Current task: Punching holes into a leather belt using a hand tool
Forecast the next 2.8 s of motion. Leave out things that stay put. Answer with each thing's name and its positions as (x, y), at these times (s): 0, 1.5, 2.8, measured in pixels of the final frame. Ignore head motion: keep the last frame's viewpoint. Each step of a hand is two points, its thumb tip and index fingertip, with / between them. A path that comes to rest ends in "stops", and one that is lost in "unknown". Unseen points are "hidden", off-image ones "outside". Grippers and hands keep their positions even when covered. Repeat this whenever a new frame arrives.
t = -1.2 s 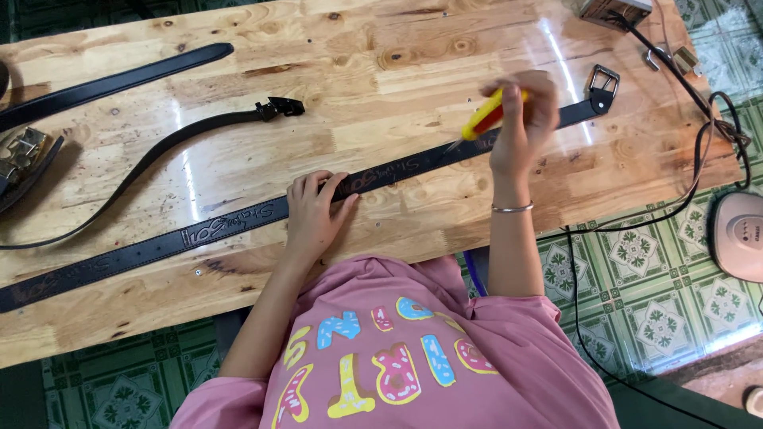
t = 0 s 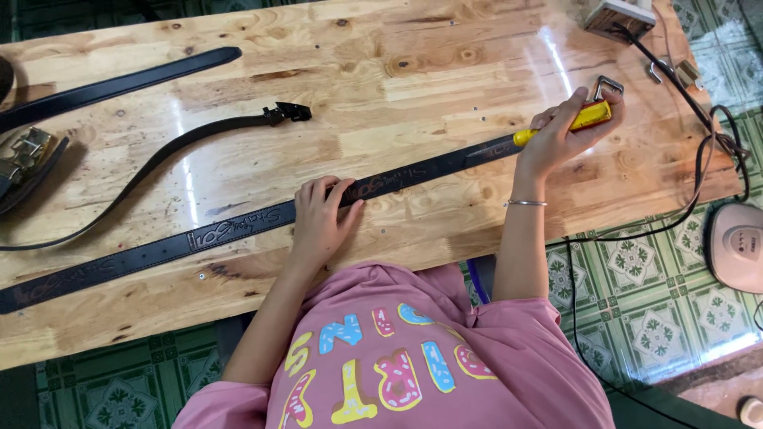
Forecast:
yellow and red handled punch tool: (542, 131) (489, 137) (475, 144)
right hand: (586, 93)/(594, 95) (482, 119)/(484, 121) (476, 125)/(470, 130)

